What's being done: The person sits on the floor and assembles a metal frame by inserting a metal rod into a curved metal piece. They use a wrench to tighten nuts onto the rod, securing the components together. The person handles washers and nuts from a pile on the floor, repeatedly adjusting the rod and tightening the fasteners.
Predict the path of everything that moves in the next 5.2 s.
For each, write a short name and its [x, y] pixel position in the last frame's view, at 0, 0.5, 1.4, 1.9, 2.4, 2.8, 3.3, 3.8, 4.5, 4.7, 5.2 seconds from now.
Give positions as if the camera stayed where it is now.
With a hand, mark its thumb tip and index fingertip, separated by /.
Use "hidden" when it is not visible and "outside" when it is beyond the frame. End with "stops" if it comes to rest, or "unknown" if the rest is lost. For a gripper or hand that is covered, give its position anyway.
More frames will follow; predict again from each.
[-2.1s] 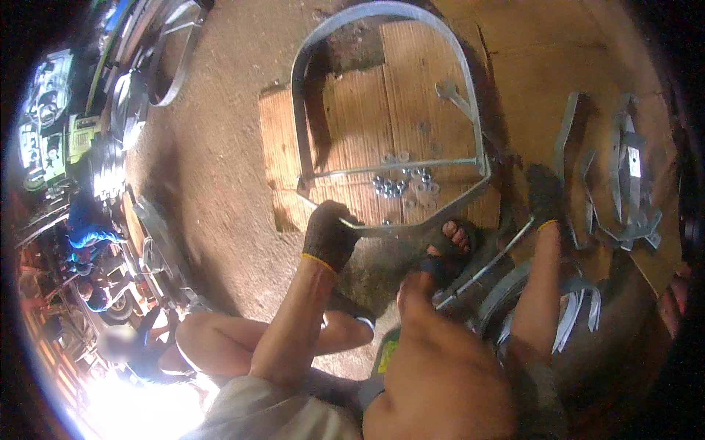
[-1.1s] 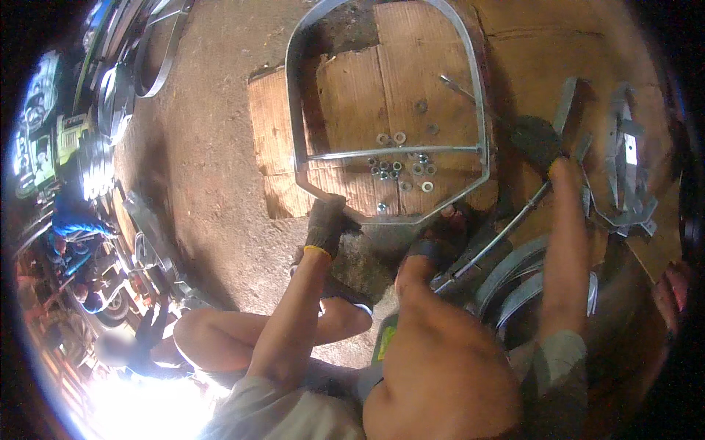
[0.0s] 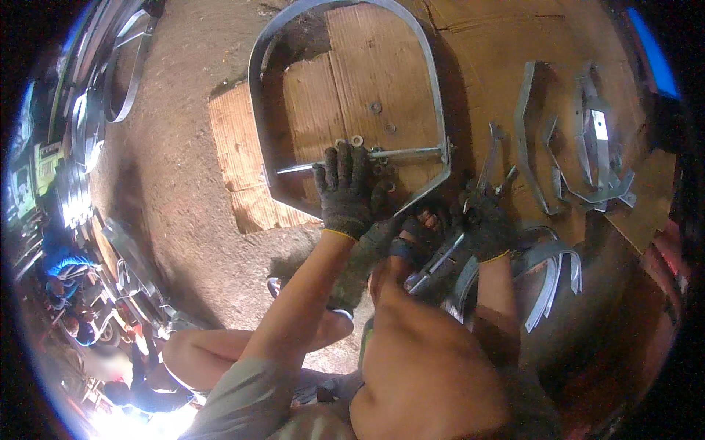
silver open-ended wrench: [485, 174] [496, 161] [487, 156] [496, 163] [532, 137] [523, 129] [423, 173] [383, 159] [342, 170] [340, 173] [409, 173]
left hand: [384, 182]/[363, 147] [381, 182]/[363, 147] [379, 183]/[362, 147] [389, 179]/[368, 146] [373, 169]/[346, 148] [284, 168]/[273, 169] [286, 168]/[273, 167] [292, 173]/[282, 163] [276, 168]/[284, 165] [279, 167]/[286, 163] [272, 173]/[275, 163]
right hand: [479, 195]/[475, 186] [500, 184]/[480, 170] [499, 189]/[468, 175] [484, 196]/[480, 185] [522, 144]/[521, 136] [521, 166]/[515, 156] [450, 197]/[446, 181] [375, 176]/[374, 157] [296, 167]/[294, 161] [295, 168]/[292, 160] [269, 171]/[278, 164]

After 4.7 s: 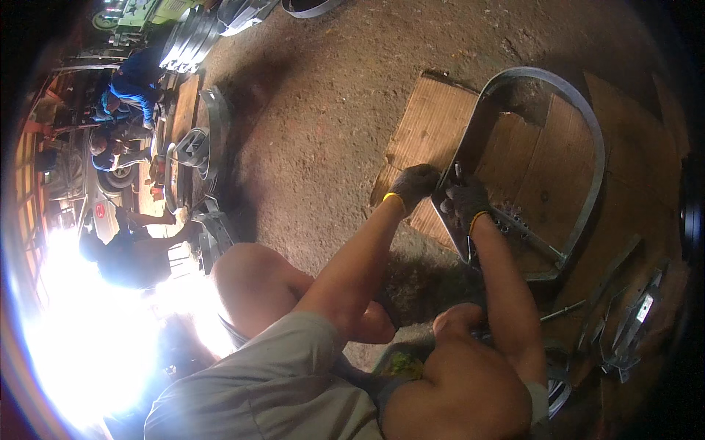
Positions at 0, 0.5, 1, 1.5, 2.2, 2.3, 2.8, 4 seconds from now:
D-shaped metal frame with cross rod: [520, 174] [517, 173] [515, 172] [509, 171] [509, 172] [514, 176] [513, 170] [525, 157]
silver open-ended wrench: [465, 211] [519, 250] [564, 286] [555, 272] [552, 282] [558, 285] [567, 277] [583, 218]
left hand: [441, 174]/[443, 175] [425, 172]/[429, 166] [429, 159]/[430, 174] [425, 176]/[425, 176] [419, 174]/[418, 177] [418, 177]/[420, 176] [431, 168]/[434, 169] [455, 147]/[441, 144]
right hand: [449, 184]/[448, 175] [428, 170]/[432, 168] [569, 257]/[566, 259] [554, 256]/[553, 254] [555, 258]/[557, 252] [556, 262]/[559, 253] [560, 259]/[560, 250] [573, 203]/[584, 205]

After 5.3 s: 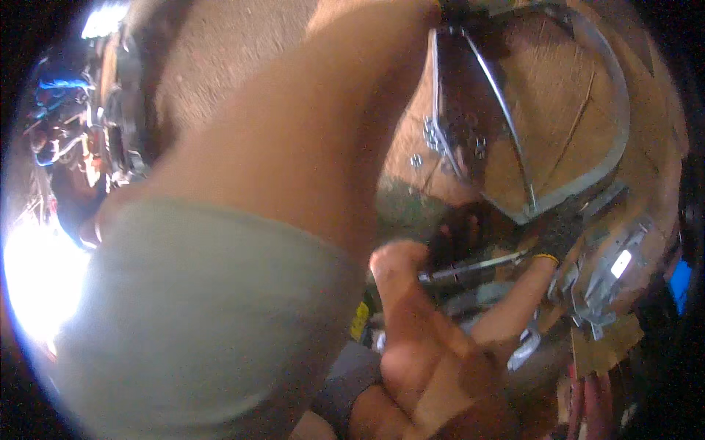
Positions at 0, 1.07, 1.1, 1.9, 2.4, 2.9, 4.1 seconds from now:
silver open-ended wrench: hidden [548, 290] [552, 291] [576, 225] [575, 221] [574, 222] [512, 261]
left hand: [455, 22]/[451, 15] [485, 123]/[501, 86] [485, 128]/[502, 92] [455, 188]/[508, 144] [453, 187]/[502, 145] stops
right hand: [562, 190]/[568, 191] [545, 270]/[542, 264] [550, 274]/[546, 267] [562, 211]/[561, 206] [562, 214]/[556, 206] [577, 203]/[569, 201] [539, 237]/[528, 236]

